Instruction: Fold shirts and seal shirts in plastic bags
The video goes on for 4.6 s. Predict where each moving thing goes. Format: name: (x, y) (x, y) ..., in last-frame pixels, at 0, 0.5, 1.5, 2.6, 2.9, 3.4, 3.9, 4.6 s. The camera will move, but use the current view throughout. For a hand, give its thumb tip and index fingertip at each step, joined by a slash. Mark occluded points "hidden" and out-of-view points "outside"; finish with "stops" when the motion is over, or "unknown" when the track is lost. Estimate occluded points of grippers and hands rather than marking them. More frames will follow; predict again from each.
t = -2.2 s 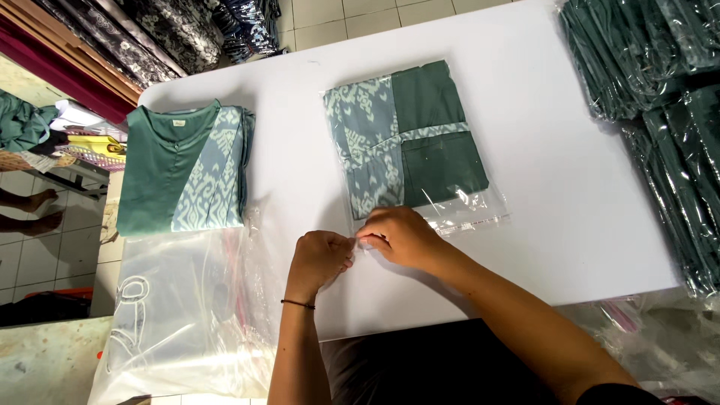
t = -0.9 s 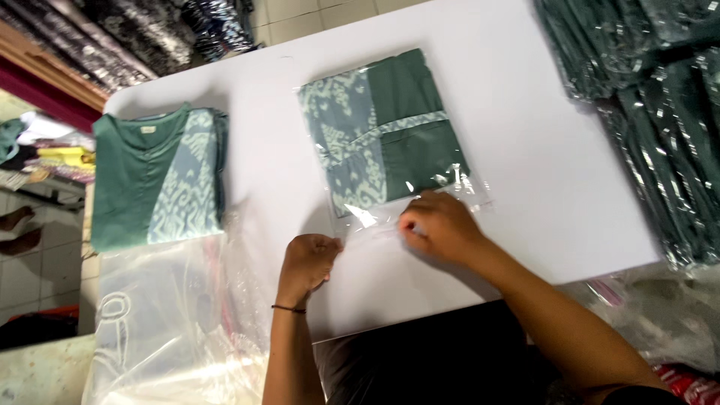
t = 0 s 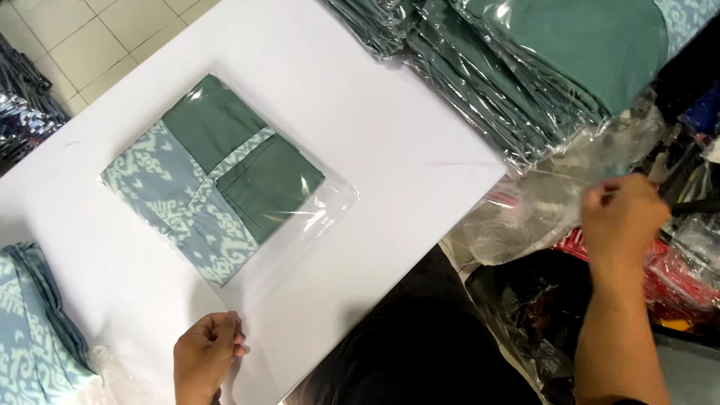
green patterned shirt in clear bag: (216, 182) (223, 181) (215, 187) (178, 145) (182, 148) (179, 149) (178, 147) (200, 148)
left hand: (231, 315)/(241, 331) (231, 323)/(241, 322) (241, 306)/(243, 304) (165, 253)/(170, 259) (190, 259)/(193, 262) (140, 239)/(159, 245) (122, 232)/(142, 236) (166, 227)/(175, 237)
right hand: (601, 185)/(604, 186) (573, 235)/(571, 236) (354, 185)/(329, 185) (310, 153)/(308, 158) (307, 163)/(311, 167) (287, 132)/(287, 137) (280, 112)/(281, 124) (292, 130)/(298, 135)

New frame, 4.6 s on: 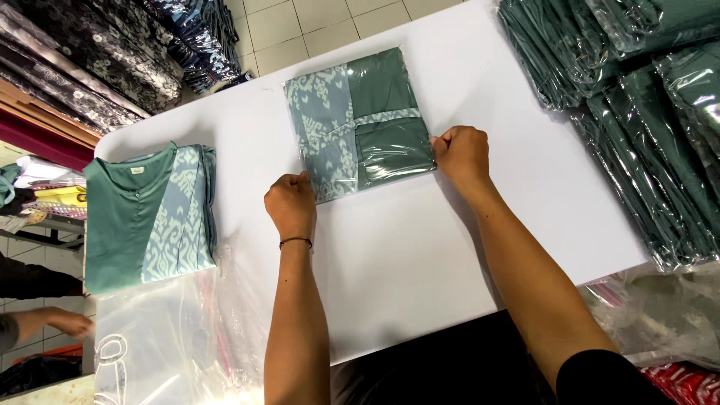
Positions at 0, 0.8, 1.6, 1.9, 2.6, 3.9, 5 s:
green patterned shirt in clear bag: (359, 126) (359, 126) (364, 151) (362, 150) (368, 152) (412, 192) (418, 192)
left hand: (304, 177)/(307, 188) (329, 181)/(316, 193) (351, 137)/(343, 110) (351, 138)/(343, 112) (356, 140)/(343, 118) (397, 160)/(400, 133) (358, 157)/(334, 145)
right hand: (437, 140)/(440, 146) (431, 154)/(433, 155) (350, 128)/(353, 93) (349, 129)/(354, 98) (366, 228)/(365, 198) (401, 184)/(403, 149) (472, 187)/(508, 156)

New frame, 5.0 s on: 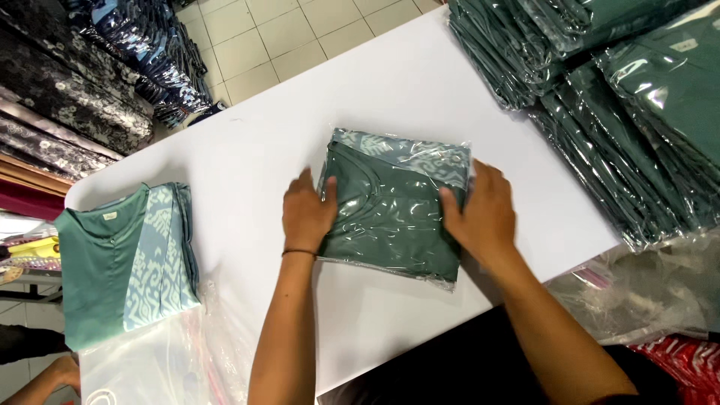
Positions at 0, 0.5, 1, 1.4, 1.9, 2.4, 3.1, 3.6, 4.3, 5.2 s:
green patterned shirt in clear bag: (394, 207) (394, 251) (525, 182) outside outside outside outside outside hidden hidden
folded green shirt with patterned panel: (129, 262) (129, 262) (129, 262) (129, 262) (129, 262) (129, 262) (129, 262) (129, 262) (129, 262) (102, 268)
left hand: (332, 179)/(307, 170) (332, 242)/(311, 252) (452, 160)/(416, 114) outside outside outside outside outside (274, 235)/(270, 227) (93, 284)/(89, 289)
right hand: (444, 196)/(474, 163) (445, 231)/(454, 225) (607, 205)/(626, 196) outside outside outside outside outside (353, 188)/(341, 158) (142, 245)/(181, 234)

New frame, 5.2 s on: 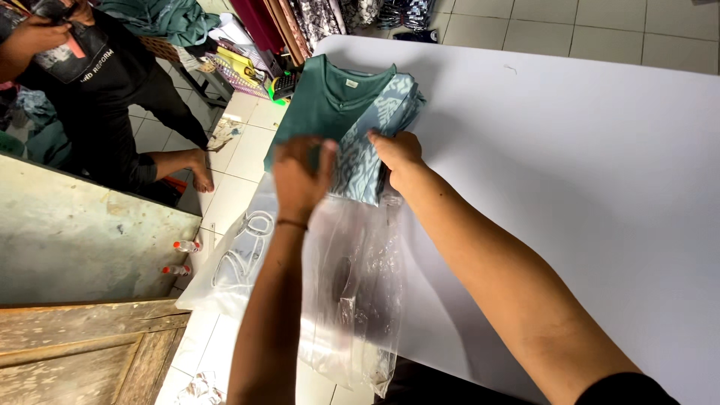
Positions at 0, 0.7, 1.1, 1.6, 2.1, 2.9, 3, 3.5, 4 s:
folded green shirt with patterned panel: (343, 129) (523, 178) outside outside (685, 247) (690, 245) (697, 247) (688, 247) outside
left hand: (335, 139)/(321, 139) (491, 223)/(512, 186) (634, 263)/(646, 230) (550, 195)/(550, 158) (563, 193)/(539, 159) (607, 245)/(532, 212) (623, 244)/(533, 203) (593, 256)/(524, 213) (655, 343)/(635, 248)
right hand: (366, 128)/(388, 139) (537, 189)/(542, 172) (707, 265)/(710, 244) (711, 254)/(717, 234) (674, 216)/(713, 189) (651, 237)/(688, 235) (656, 240)/(681, 232) (649, 235)/(645, 221) (635, 206)/(679, 202)

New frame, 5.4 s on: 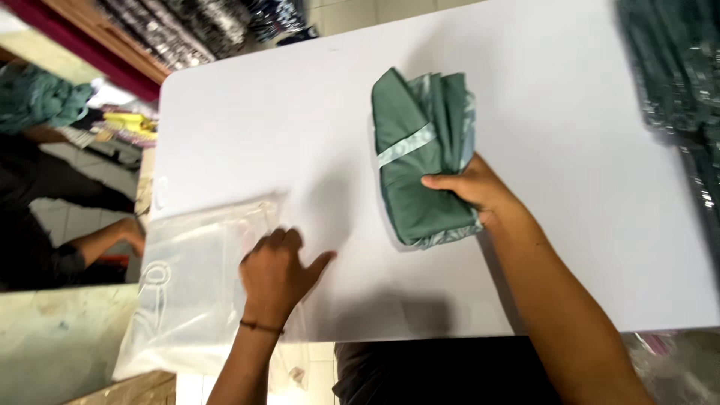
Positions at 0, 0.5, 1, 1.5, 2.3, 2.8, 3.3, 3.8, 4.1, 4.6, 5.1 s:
folded green shirt with patterned panel: (425, 160) (416, 157) (414, 160) (306, 191) (345, 177) (340, 177) (343, 176) (453, 150) (484, 155) (526, 149) (581, 144)
pack of plastic bags marked 28: (202, 287) (202, 287) (176, 301) (163, 281) (201, 245) (200, 248) (194, 254) (231, 243) (236, 242) (249, 239) (249, 239)
single clear plastic bag: hidden hidden hidden hidden hidden hidden hidden hidden (318, 234) (348, 208) (441, 57)
left hand: (331, 258)/(301, 249) (257, 282)/(260, 279) (272, 276)/(259, 274) (289, 237)/(290, 220) (307, 245)/(309, 244) (310, 249)/(290, 241) (308, 241)/(305, 241) (337, 191)/(334, 188) (346, 192)/(337, 184) (382, 66)/(376, 77) (489, 28)/outside
right hand: (421, 187)/(428, 151) (411, 189)/(419, 148) (408, 192)/(417, 149) (318, 230)/(308, 179) (355, 206)/(350, 165) (348, 206)/(345, 164) (352, 202)/(350, 162) (450, 185)/(457, 139) (481, 185)/(491, 142) (519, 177)/(534, 132) (568, 169)/(595, 133)

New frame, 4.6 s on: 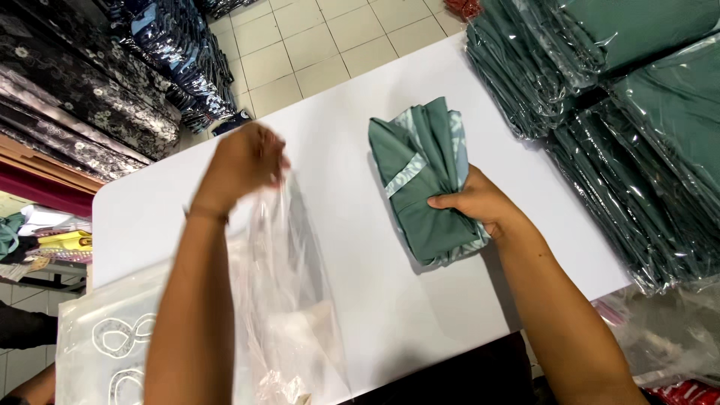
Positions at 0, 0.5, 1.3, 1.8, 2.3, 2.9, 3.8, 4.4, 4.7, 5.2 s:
folded green shirt with patterned panel: (428, 182) (463, 170) (475, 174) (431, 193) (393, 219) (392, 231) (387, 165) (375, 179) (368, 174) (364, 159)
single clear plastic bag: (287, 276) (321, 135) (314, 168) (327, 160) (342, 171) (327, 170) (368, 127) (356, 146) (344, 141) (342, 138)
left hand: (284, 147)/(283, 156) (352, 106)/(391, 67) (360, 194)/(367, 187) (377, 219)/(332, 143) (362, 222)/(368, 184) (316, 200)/(348, 148) (395, 264)/(439, 253) (313, 187)/(358, 179) (343, 198)/(363, 187) (387, 174)/(388, 142)
right hand: (428, 207)/(431, 166) (458, 193)/(472, 158) (473, 201)/(488, 157) (438, 225)/(445, 178) (437, 262)/(411, 210) (433, 249)/(392, 223) (384, 221)/(386, 197) (377, 230)/(397, 204) (383, 217)/(394, 166) (381, 229)/(385, 180)

